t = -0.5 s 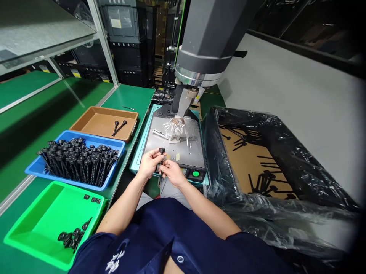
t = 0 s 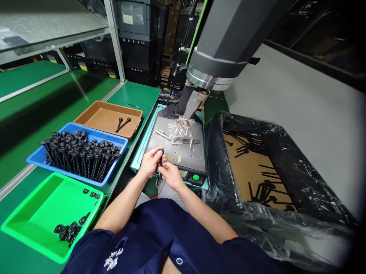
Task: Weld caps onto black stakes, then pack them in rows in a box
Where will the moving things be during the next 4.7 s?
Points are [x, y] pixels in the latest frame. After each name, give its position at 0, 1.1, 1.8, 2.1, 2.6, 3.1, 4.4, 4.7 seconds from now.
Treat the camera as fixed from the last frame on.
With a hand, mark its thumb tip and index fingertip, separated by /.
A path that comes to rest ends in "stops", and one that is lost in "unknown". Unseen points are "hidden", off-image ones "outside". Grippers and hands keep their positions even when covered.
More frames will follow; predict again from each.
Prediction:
black plastic stake with cap: [161, 161] [160, 165] [161, 162] [160, 161] [157, 160] [158, 163] [165, 168] [160, 162]
left hand: [163, 151]/[164, 148] [162, 147]/[163, 149] [152, 145]/[163, 147] [155, 147]/[162, 147] [161, 157]/[161, 152] [158, 162]/[161, 154] [159, 158]/[162, 154] [160, 157]/[160, 153]
right hand: [157, 167]/[160, 169] [157, 168]/[158, 173] [160, 167]/[158, 169] [158, 167]/[157, 171] [155, 169]/[155, 172] [156, 172]/[155, 174] [165, 167]/[159, 177] [162, 165]/[161, 172]

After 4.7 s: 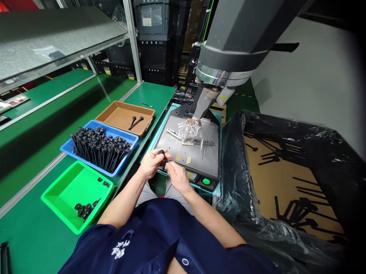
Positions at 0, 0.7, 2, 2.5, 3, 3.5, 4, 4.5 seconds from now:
black plastic stake with cap: [165, 160] [169, 159] [167, 157] [171, 157] [168, 160] [158, 161] [133, 187] [120, 200]
left hand: [164, 155]/[166, 151] [175, 160]/[171, 155] [174, 160]/[171, 151] [169, 156]/[174, 150] [165, 158]/[174, 153] [156, 160]/[161, 152] [132, 189]/[136, 179] [117, 201]/[124, 188]
right hand: [167, 163]/[166, 170] [168, 159]/[168, 172] [166, 158]/[164, 160] [167, 156]/[163, 165] [169, 159]/[165, 166] [157, 160]/[156, 171] [130, 185]/[138, 198] [118, 198]/[126, 209]

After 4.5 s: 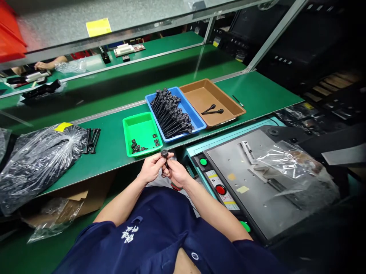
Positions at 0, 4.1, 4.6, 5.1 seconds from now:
small black cap: hidden hidden [142, 142] [175, 152]
left hand: [166, 158]/[172, 153] [139, 148]/[141, 147] [142, 142]/[144, 143] [174, 151]/[177, 148]

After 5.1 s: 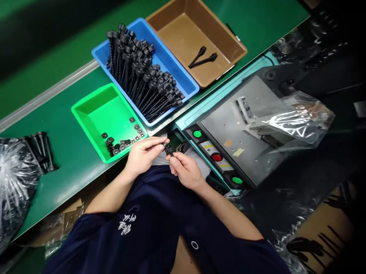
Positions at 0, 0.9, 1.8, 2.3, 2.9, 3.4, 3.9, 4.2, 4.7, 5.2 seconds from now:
black plastic stake: [171, 154] [185, 156] [207, 155] [268, 156] outside outside [348, 120] [323, 120] [331, 115] [331, 115]
small black cap: [168, 147] [179, 150] [195, 148] [259, 140] hidden hidden hidden hidden hidden hidden
clear plastic film: [293, 122] [293, 122] [293, 122] [293, 122] outside outside [354, 104] [346, 109] [330, 111] [316, 114]
left hand: [166, 146]/[168, 139] [177, 151]/[179, 147] [198, 151]/[200, 145] [242, 140]/[242, 133] outside/[339, 91] outside outside/[352, 81] [344, 98]/[339, 86] [338, 104]/[353, 81] [331, 108]/[348, 89]
right hand: [170, 158]/[165, 163] [182, 158]/[173, 159] [196, 153]/[189, 155] [263, 142]/[251, 136] [339, 119]/[340, 116] [352, 103]/[342, 98] [340, 104]/[337, 96] [311, 122]/[324, 111] [315, 121]/[338, 110] [268, 135]/[268, 128]

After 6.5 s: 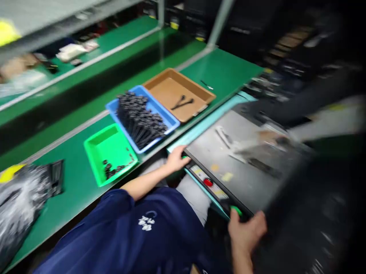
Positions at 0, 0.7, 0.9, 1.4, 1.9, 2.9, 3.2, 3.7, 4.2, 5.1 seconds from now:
black plastic stake: [290, 145] [290, 145] [290, 145] hidden hidden [287, 143] [287, 141] [269, 172] [225, 166] [181, 159]
small black cap: hidden hidden hidden hidden hidden hidden hidden [268, 169] [230, 165] [183, 150]
clear plastic film: [269, 146] [269, 146] [269, 146] hidden hidden [272, 140] [271, 138] [268, 142] [267, 150] [267, 150]
left hand: [191, 160]/[191, 149] [191, 155]/[190, 143] [191, 155]/[189, 142] [190, 157]/[192, 145] [189, 154]/[191, 146] [298, 138]/[282, 131] [300, 131]/[290, 124] [259, 143]/[255, 139] [226, 175]/[229, 160] [184, 157]/[185, 147]
right hand: [233, 211]/[259, 203] [247, 213]/[267, 210] [247, 213]/[267, 210] [241, 212]/[264, 212] [238, 209]/[263, 202] [281, 153]/[289, 143] [282, 135]/[287, 131] [260, 170]/[269, 163] [220, 167]/[229, 159] [177, 170]/[175, 169]

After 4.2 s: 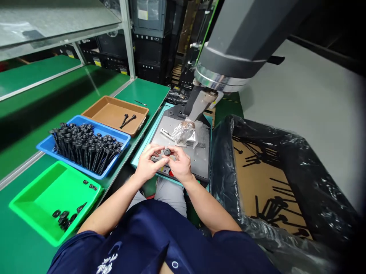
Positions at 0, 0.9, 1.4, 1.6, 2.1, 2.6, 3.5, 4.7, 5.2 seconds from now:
black plastic stake: [165, 154] [142, 163] [134, 165] [129, 173] [70, 156] [86, 155] [88, 158] hidden hidden
small black cap: [167, 151] [135, 156] [124, 165] [114, 177] [48, 152] [74, 149] hidden hidden hidden
left hand: [167, 159]/[165, 148] [137, 161]/[136, 154] [127, 171]/[128, 167] [118, 180]/[119, 176] [57, 154]/[57, 153] [78, 154]/[78, 153] [80, 154]/[80, 152] unknown
right hand: [163, 156]/[166, 148] [136, 175]/[137, 176] [129, 180]/[132, 180] [123, 180]/[123, 176] [128, 180]/[127, 174] [134, 180]/[134, 174] [139, 183]/[138, 180] unknown

